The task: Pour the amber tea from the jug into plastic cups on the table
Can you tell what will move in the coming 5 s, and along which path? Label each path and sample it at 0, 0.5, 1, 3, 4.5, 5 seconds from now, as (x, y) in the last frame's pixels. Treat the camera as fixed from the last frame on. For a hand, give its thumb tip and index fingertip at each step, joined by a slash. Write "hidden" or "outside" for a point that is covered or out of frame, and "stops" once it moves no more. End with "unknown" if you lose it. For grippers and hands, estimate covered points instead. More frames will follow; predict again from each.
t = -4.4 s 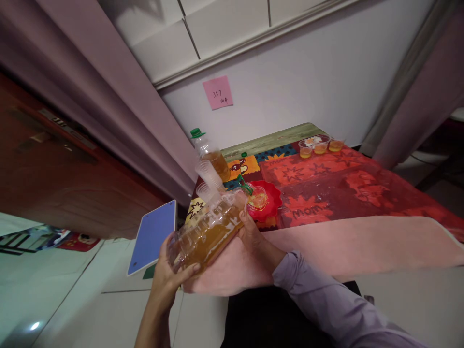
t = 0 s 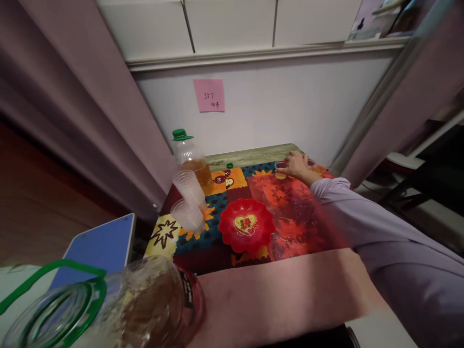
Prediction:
large open clear jug with green handle: hidden hidden hidden hidden (206, 273) (200, 282)
small clear plastic cup: hidden hidden (183, 219) (251, 220) stops
right hand: (276, 166)/(285, 165) (274, 168)/(283, 163) (195, 218)/(190, 213) (206, 272)/(210, 239) (249, 250)/(220, 220) (240, 238)/(224, 221)

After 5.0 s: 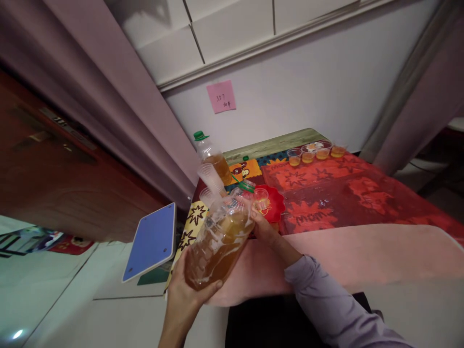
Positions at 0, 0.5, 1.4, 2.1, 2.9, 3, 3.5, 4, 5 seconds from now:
left hand: (218, 276)/(190, 245) (215, 275)/(188, 244) (217, 268)/(189, 239) (219, 265)/(188, 237) (219, 261)/(185, 232) stops

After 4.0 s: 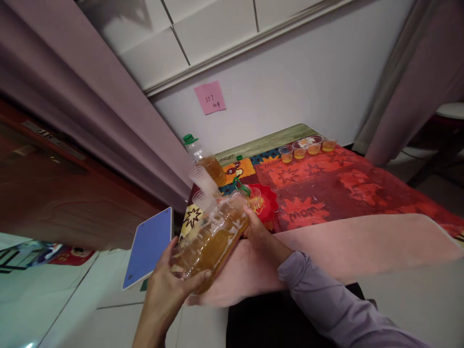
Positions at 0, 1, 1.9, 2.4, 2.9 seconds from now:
large open clear jug with green handle: (210, 241) (211, 241) (211, 241) (213, 240) (191, 252)
left hand: (209, 265)/(176, 237) (210, 265)/(177, 238) (209, 264)/(178, 238) (210, 268)/(189, 238) (199, 282)/(180, 255)
right hand: (242, 204)/(228, 207) (243, 204)/(228, 207) (243, 204)/(227, 207) (235, 211)/(230, 204) (188, 252)/(195, 216)

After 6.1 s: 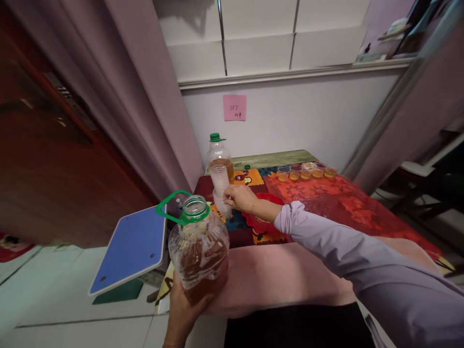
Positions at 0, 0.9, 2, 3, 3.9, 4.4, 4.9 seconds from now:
large open clear jug with green handle: (199, 249) (198, 249) (230, 236) (224, 245) (225, 237) stops
small clear plastic cup: (221, 198) (266, 206) stops
left hand: (210, 287)/(190, 260) (211, 287)/(194, 263) (226, 281)/(185, 243) (218, 280)/(185, 250) (222, 265)/(185, 240) (223, 260)/(185, 236) (222, 263)/(186, 236)
right hand: (225, 202)/(225, 201) (272, 209)/(268, 210) (263, 211)/(244, 202) (259, 208)/(243, 206) (261, 206)/(247, 204) stops

